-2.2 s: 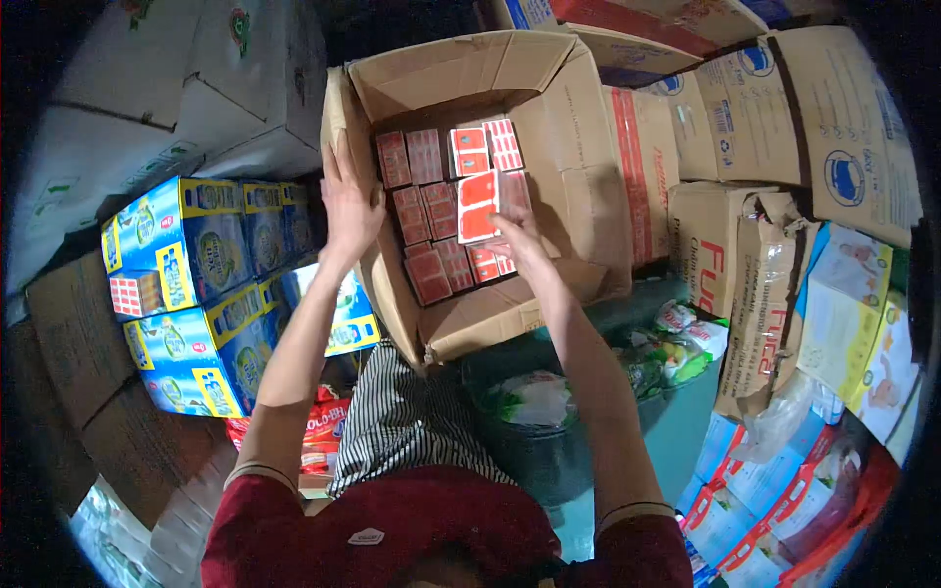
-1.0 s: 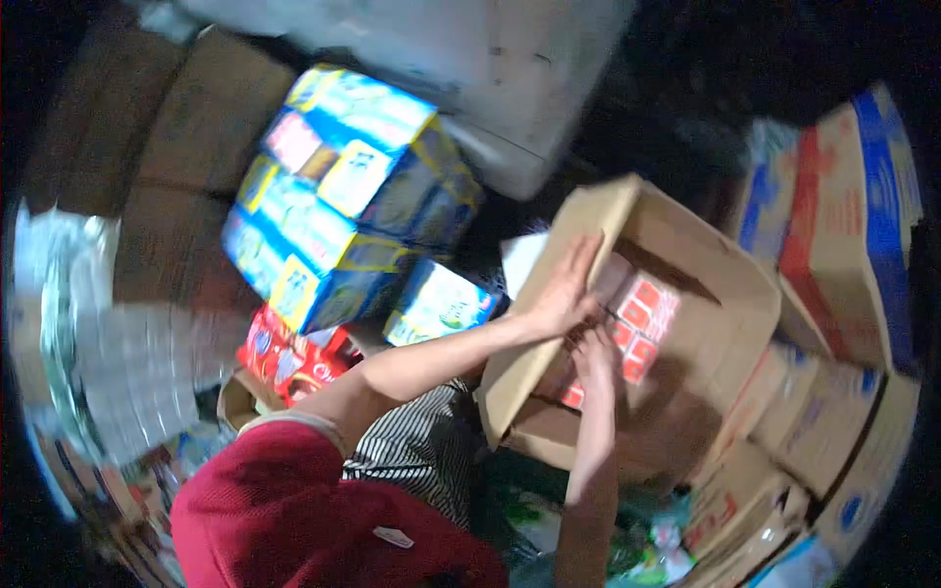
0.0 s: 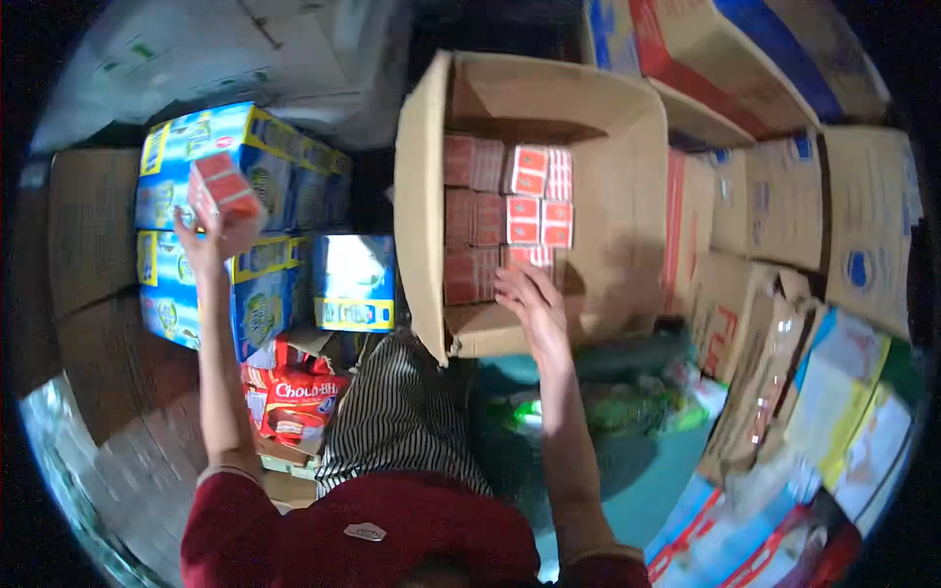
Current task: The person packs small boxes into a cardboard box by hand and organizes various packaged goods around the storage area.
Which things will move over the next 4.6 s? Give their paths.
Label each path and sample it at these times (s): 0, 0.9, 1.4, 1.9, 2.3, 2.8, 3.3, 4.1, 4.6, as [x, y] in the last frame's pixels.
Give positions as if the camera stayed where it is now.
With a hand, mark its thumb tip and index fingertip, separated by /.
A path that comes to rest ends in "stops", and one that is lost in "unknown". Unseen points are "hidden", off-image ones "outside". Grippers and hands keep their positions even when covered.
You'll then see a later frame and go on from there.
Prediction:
red matchbox pack with white grid pattern: [223, 198] [516, 245] [499, 174] [502, 160] [502, 160] [502, 160] [491, 153] [492, 163] [492, 163]
large open cardboard box: [529, 203] [538, 210] [530, 202] [533, 201] [541, 202] [534, 189] [532, 194] [528, 202] [538, 225]
left hand: [221, 209]/[180, 209] [457, 186]/[438, 130] [452, 187]/[440, 125] stops
right hand: [522, 273]/[512, 260] [522, 258]/[542, 250] [502, 181]/[523, 187] [488, 251]/[490, 246] [501, 237]/[504, 232] [508, 187]/[517, 180] [481, 181]/[509, 165] [732, 493]/[767, 445] outside

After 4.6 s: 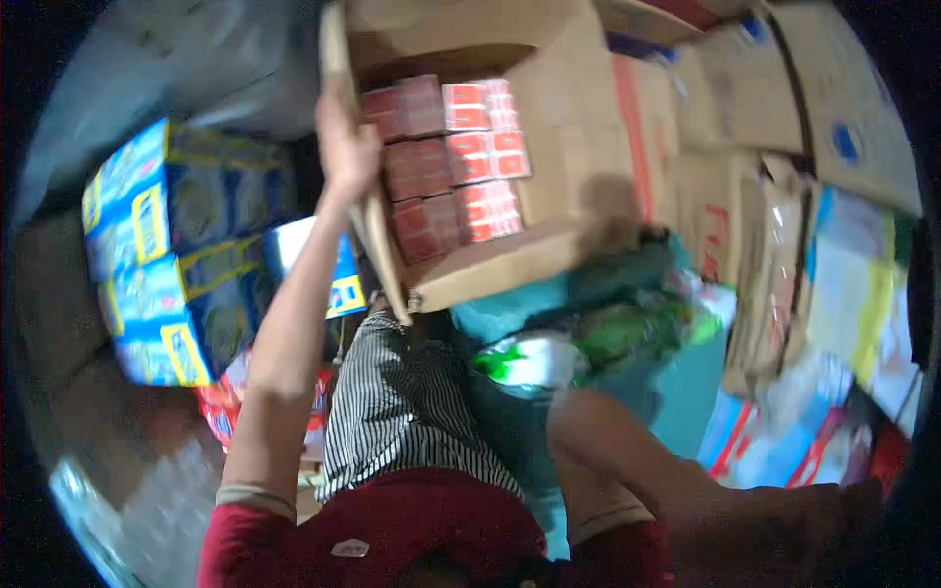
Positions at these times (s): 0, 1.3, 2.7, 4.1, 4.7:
red Choco-BH snack bag: [265, 412] [265, 412] [287, 425] [259, 420] [247, 380]
left hand: [365, 124]/[334, 79] [379, 123]/[347, 73] [260, 457]/[251, 452] [250, 456]/[244, 447] [248, 428]/[250, 426]

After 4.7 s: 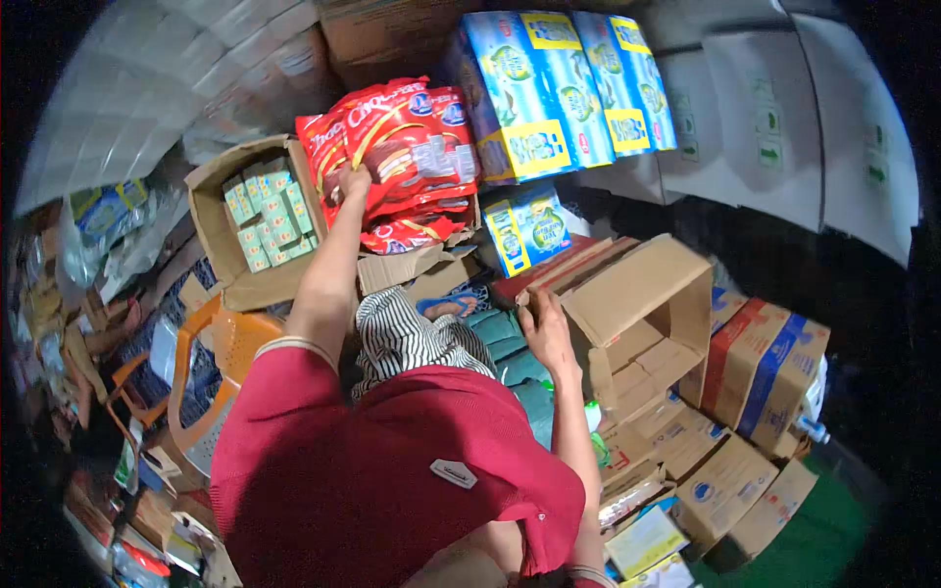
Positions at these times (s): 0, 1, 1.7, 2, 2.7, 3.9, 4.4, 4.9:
left hand: [362, 164]/[356, 162] [377, 175]/[350, 165] [366, 164]/[329, 153] [359, 183]/[334, 167] [456, 259]/[444, 235] [387, 227]/[389, 209] [596, 258]/[608, 236] [622, 232]/[631, 207]
right hand: [525, 310]/[533, 289] [536, 337]/[547, 319] [546, 316]/[556, 298] [570, 293]/[577, 274] [597, 290]/[600, 271] [591, 303]/[597, 285] [610, 392]/[613, 385] [628, 369]/[635, 358]

